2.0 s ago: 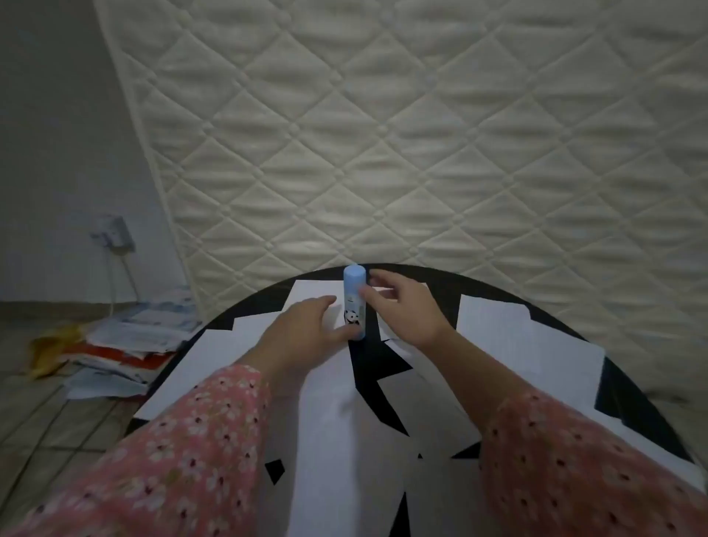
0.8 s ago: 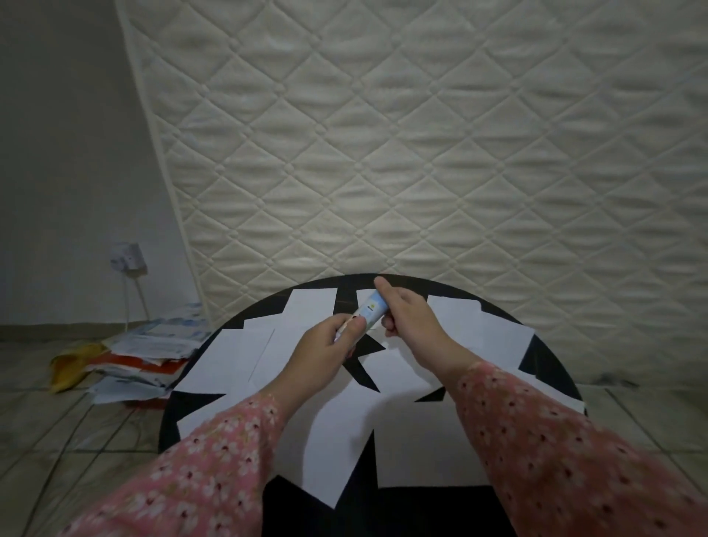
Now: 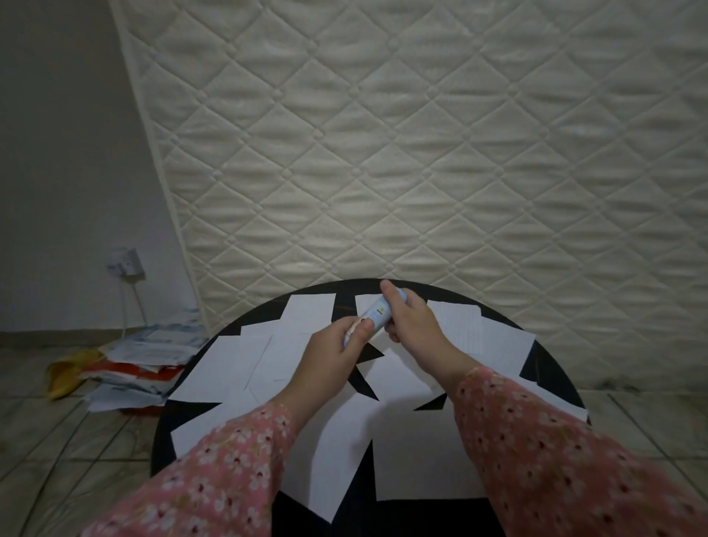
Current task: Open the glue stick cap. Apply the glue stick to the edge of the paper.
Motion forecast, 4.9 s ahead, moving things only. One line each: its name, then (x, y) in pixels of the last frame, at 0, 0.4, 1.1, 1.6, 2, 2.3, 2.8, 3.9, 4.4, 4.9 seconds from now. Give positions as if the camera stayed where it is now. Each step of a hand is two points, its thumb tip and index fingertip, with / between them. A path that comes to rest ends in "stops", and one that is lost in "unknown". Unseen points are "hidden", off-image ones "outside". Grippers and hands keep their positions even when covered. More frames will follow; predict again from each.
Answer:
panda-print glue stick: (368, 324) (373, 325) (379, 331) (373, 325) (364, 324) (364, 325) (368, 328) (339, 321) (302, 315) (324, 307)
blue glue stick cap: (396, 298) (398, 300) (409, 306) (396, 305) (388, 307) (390, 305) (392, 306) (396, 327) (354, 337) (352, 341)
left hand: (369, 319)/(372, 340) (364, 315)/(369, 343) (369, 325)/(378, 340) (367, 320)/(374, 341) (362, 321)/(365, 325) (355, 318)/(362, 328) (357, 318)/(362, 342) (328, 315)/(338, 329) (296, 313)/(304, 333) (318, 308)/(331, 323)
right hand: (379, 283)/(379, 304) (388, 287)/(385, 306) (387, 302)/(396, 315) (389, 286)/(389, 308) (385, 289)/(379, 311) (386, 293)/(373, 308) (391, 301)/(377, 311) (393, 305)/(395, 325) (344, 341)/(353, 339) (346, 287)/(334, 307)

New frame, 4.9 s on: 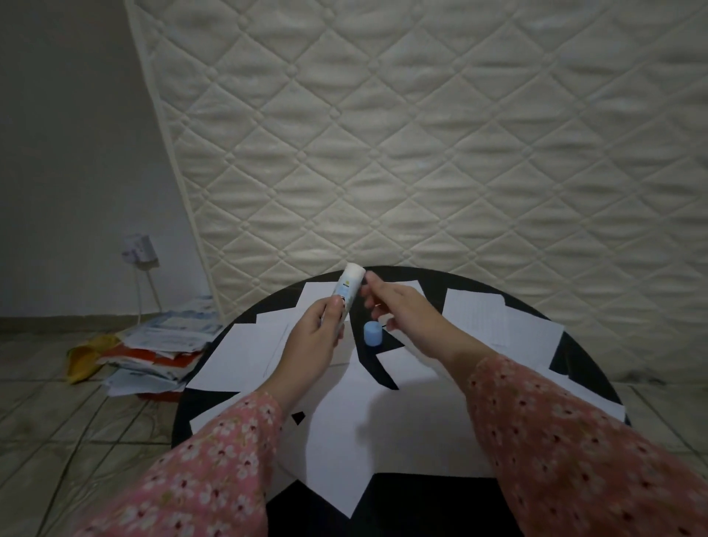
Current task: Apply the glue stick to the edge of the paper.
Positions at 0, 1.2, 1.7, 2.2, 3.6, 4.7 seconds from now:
panda-print glue stick: (344, 296) (406, 310) (400, 312) (406, 314) stops
left hand: (338, 297)/(351, 312) (421, 359)/(408, 355) (405, 361)/(388, 350) (407, 364)/(406, 367) (402, 353)/(408, 360) (414, 361)/(416, 355)
right hand: (368, 275)/(354, 295) (401, 303)/(392, 300) (393, 311)/(388, 303) (399, 310)/(392, 302) (406, 304)/(396, 303) (406, 303)/(395, 302)

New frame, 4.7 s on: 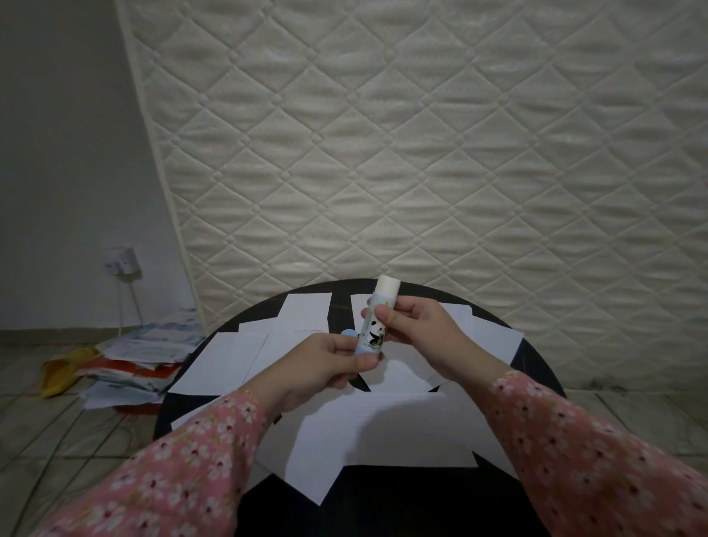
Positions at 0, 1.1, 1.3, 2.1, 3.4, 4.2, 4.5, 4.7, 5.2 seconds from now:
panda-print glue stick: (377, 317) (375, 317) (375, 320) (375, 321) (361, 333) (297, 365) (294, 364) (291, 358) (266, 361)
white paper sheet: (315, 440) (315, 440) (315, 440) (315, 440) (315, 440) (320, 429) (307, 429) (306, 430) (297, 440)
white paper sheet: (408, 428) (408, 428) (408, 428) (408, 428) (408, 428) (419, 431) (423, 423) (421, 418) (421, 425)
left hand: (381, 361)/(385, 356) (376, 361)/(374, 354) (369, 362)/(376, 365) (372, 366)/(376, 366) (365, 361)/(370, 359) (312, 425)/(302, 374) (304, 425)/(302, 373) (311, 402)/(304, 367) (271, 400)/(268, 377)
right hand: (375, 309)/(365, 308) (370, 309)/(364, 312) (373, 310)/(363, 314) (376, 310)/(365, 312) (357, 324)/(352, 321) (385, 438)/(366, 396) (394, 423)/(362, 387) (385, 408)/(358, 372) (333, 442)/(330, 412)

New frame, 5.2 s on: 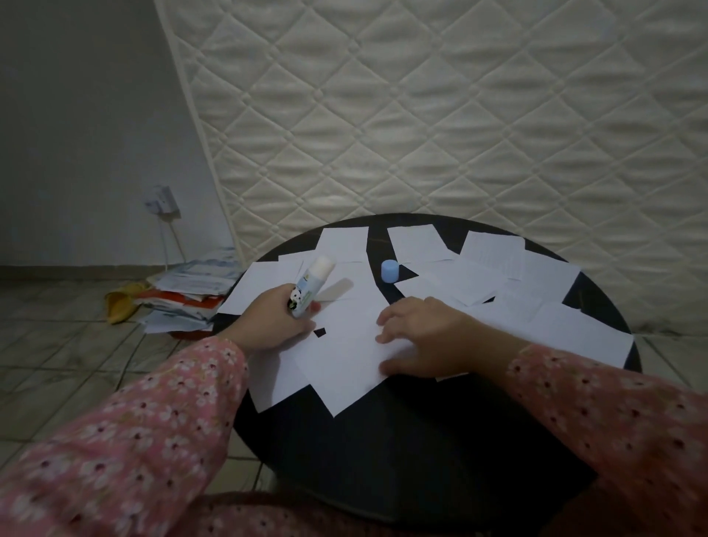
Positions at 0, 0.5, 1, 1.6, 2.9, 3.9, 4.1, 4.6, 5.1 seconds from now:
panda-print glue stick: (309, 287) (320, 287) (346, 288) (372, 302) (361, 289) (380, 320) (386, 301) (407, 291) (428, 335)
white paper sheet: (345, 357) (361, 360) (375, 364) (383, 373) (386, 396) (404, 395) (405, 396) (401, 389) (402, 387)
white paper sheet: (465, 342) (465, 342) (465, 342) (492, 345) (477, 333) (498, 329) stops
left hand: (315, 323)/(311, 302) (326, 321)/(316, 302) (351, 319)/(339, 301) (382, 355)/(368, 323) (367, 322)/(346, 306) (389, 371)/(365, 352) (397, 331)/(374, 332) (414, 296)/(405, 291) (442, 319)/(433, 308)
right hand: (379, 361)/(374, 335) (398, 370)/(385, 346) (417, 366)/(401, 331) (441, 355)/(430, 311) (422, 368)/(409, 341) (441, 369)/(427, 336) (463, 389)/(450, 357) (459, 403)/(443, 361) (449, 408)/(450, 366)

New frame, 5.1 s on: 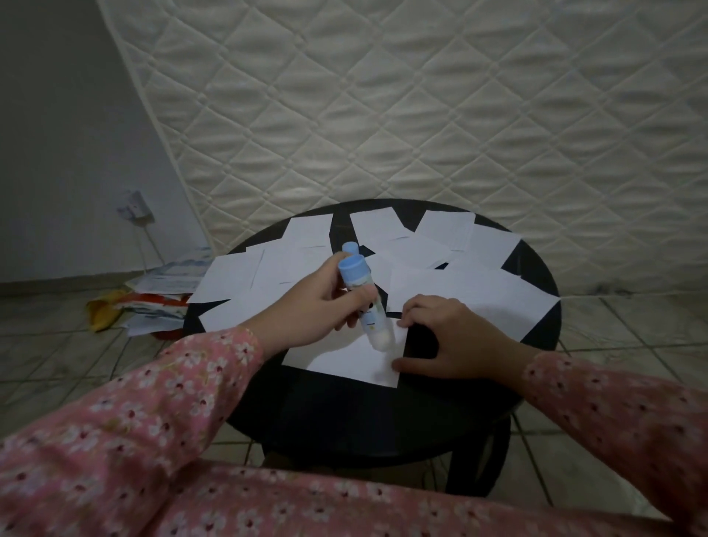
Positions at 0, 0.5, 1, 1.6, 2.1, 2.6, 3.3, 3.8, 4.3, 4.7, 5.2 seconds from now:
panda-print glue stick: (366, 301) (368, 330) (367, 334) (367, 339) (328, 334) (301, 330) (336, 281) (370, 291) (376, 294) (343, 295) (309, 297)
left hand: (375, 285)/(370, 278) (384, 341)/(379, 305) (383, 347)/(375, 317) (381, 352)/(376, 321) (340, 349)/(336, 320) (313, 349)/(299, 318) (359, 284)/(336, 253) (390, 291)/(375, 266) (393, 299)/(381, 274) (360, 301)/(349, 278) (327, 305)/(314, 285)
right hand: (392, 364)/(399, 330) (392, 370)/(394, 328) (395, 366)/(385, 322) (388, 367)/(386, 321) (385, 369)/(383, 320) (389, 369)/(386, 323) (391, 373)/(378, 318) (394, 374)/(382, 319) (395, 376)/(388, 329) stops

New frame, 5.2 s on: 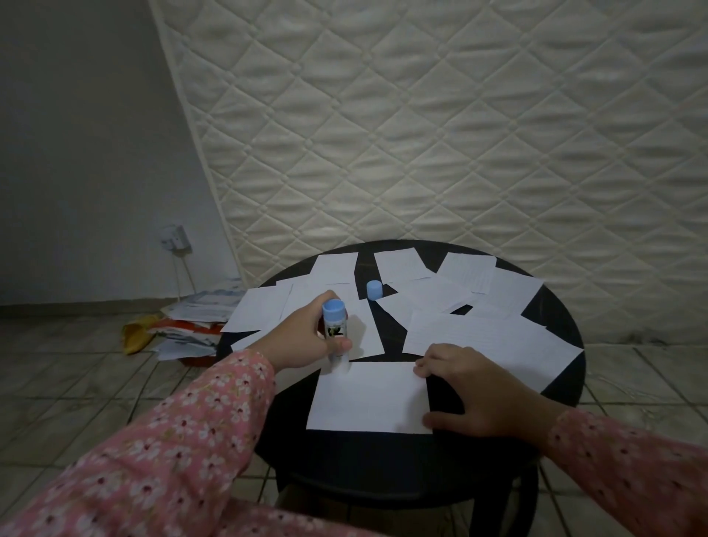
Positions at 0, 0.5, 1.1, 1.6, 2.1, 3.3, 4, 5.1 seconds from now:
panda-print glue stick: (336, 332) (318, 303) (337, 320) (354, 323) (395, 329) (363, 331) (349, 321) (410, 362)
white paper sheet: (372, 396) (373, 387) (374, 418) (371, 421) (376, 420) (376, 419) (376, 410) (397, 386)
left hand: (352, 341)/(341, 321) (333, 293)/(316, 280) (357, 312)/(339, 297) (373, 315)/(355, 302) (416, 327)/(399, 302) (380, 337)/(370, 315) (361, 314)/(348, 300) (430, 377)/(418, 347)
right hand: (418, 418)/(412, 372) (420, 419)/(412, 372) (431, 391)/(393, 366) (414, 382)/(391, 365) (417, 406)/(415, 371) (414, 405)/(426, 385) (410, 393)/(410, 360) (434, 407)/(415, 371)

